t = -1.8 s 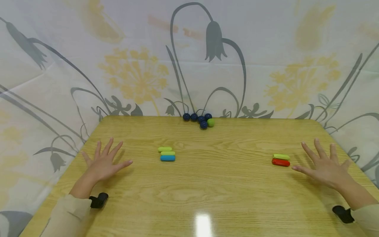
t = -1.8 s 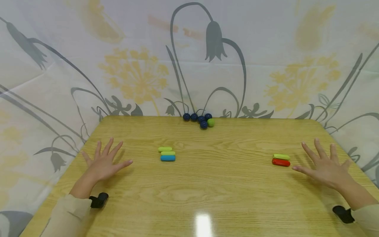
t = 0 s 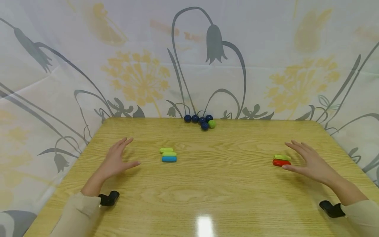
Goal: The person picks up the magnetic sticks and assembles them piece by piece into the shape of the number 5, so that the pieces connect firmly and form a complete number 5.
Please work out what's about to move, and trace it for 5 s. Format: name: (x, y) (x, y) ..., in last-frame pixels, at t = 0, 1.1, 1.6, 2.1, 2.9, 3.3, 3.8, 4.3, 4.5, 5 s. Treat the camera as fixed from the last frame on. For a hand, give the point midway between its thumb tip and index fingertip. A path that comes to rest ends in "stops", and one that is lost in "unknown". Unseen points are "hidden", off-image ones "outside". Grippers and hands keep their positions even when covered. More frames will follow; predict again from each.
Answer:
lime green magnetic stick: (166, 150) (166, 150) (166, 150) (166, 150) (166, 150) (167, 150) (167, 146) (178, 150) (184, 152) (197, 159)
left hand: (139, 150) (149, 148) (154, 148) (160, 148) (165, 148) (167, 148) (168, 145) (179, 148) (185, 151) (196, 158)
right hand: (286, 154) (263, 153) (253, 151) (247, 150) (239, 148) (237, 145) (235, 143) (232, 141) (230, 140) (230, 137)

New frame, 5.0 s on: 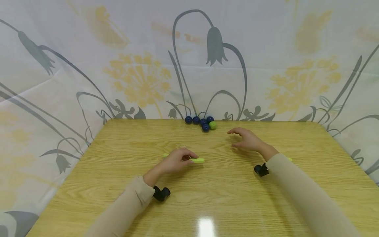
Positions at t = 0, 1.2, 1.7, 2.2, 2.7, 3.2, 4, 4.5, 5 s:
lime green magnetic stick: (198, 161) (210, 173) (210, 173) (210, 173) (210, 174) (210, 174) (210, 173) (211, 171) (214, 169)
green magnetic ball: (213, 125) (213, 125) (213, 125) (212, 127) (216, 134) (220, 142) (226, 156) (229, 164) (227, 169)
left hand: (197, 159) (211, 172) (211, 172) (210, 172) (210, 172) (211, 172) (211, 170) (211, 168) (214, 167)
right hand: (231, 138) (224, 132) (220, 129) (219, 129) (215, 135) (219, 143) (224, 156) (227, 164) (226, 170)

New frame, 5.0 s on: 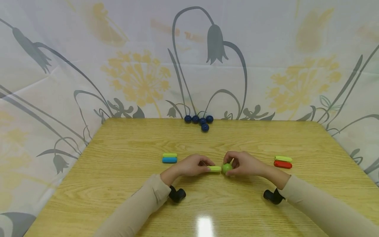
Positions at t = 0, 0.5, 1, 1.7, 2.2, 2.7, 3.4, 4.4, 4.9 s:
dark blue magnetic ball: (205, 128) (205, 128) (205, 128) (205, 128) (207, 126) (209, 129) (203, 144) (202, 167) (203, 167)
left hand: (214, 167) (215, 166) (210, 151) (208, 136) (210, 128) (214, 130) (210, 145) (210, 167) (207, 162)

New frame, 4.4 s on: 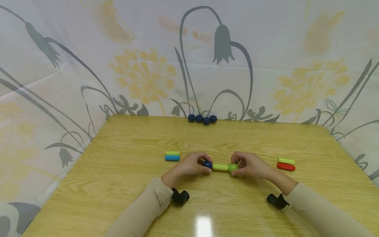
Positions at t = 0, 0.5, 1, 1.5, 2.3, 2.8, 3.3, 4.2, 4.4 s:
lime green magnetic stick: (220, 167) (221, 167) (221, 168) (220, 168) (220, 168) (221, 165) (223, 160) stops
green magnetic ball: (233, 169) (234, 169) (233, 169) (233, 169) (234, 169) (234, 166) (236, 161) stops
dark blue magnetic ball: (207, 166) (208, 166) (208, 167) (207, 167) (207, 166) (208, 164) (211, 159) stops
lime green magnetic stick: (173, 153) (173, 153) hidden hidden (175, 150) (182, 146) (195, 152) (208, 169) (210, 170)
left hand: (213, 166) (210, 162) (194, 153) (183, 150) (179, 147) (187, 144) (198, 149) (210, 157) (211, 158)
right hand: (233, 168) (233, 169) (233, 169) (233, 169) (233, 169) (234, 165) (235, 161) stops

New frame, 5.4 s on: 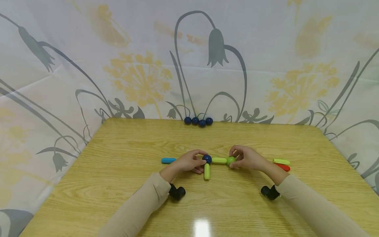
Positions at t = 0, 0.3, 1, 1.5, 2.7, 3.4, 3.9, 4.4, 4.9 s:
dark blue magnetic ball: (209, 121) (209, 121) (209, 121) (209, 121) (208, 121) (215, 127) (221, 134) (221, 142) (223, 150)
right hand: (231, 161) (231, 161) (230, 147) (226, 139) (213, 127) (217, 128) (220, 135) (219, 142) (222, 151)

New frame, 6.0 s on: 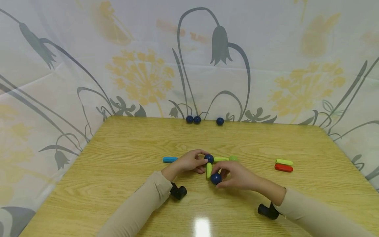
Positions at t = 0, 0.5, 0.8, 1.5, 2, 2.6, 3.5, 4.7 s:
dark blue magnetic ball: (216, 178) (212, 187) (212, 186) stops
red magnetic stick: (284, 168) (284, 168) (284, 168) (284, 168) (284, 168) (284, 168) (284, 168) (272, 174)
right hand: (215, 180) (211, 190) (211, 189) (223, 179) (239, 176) (257, 172) (277, 167) (269, 174)

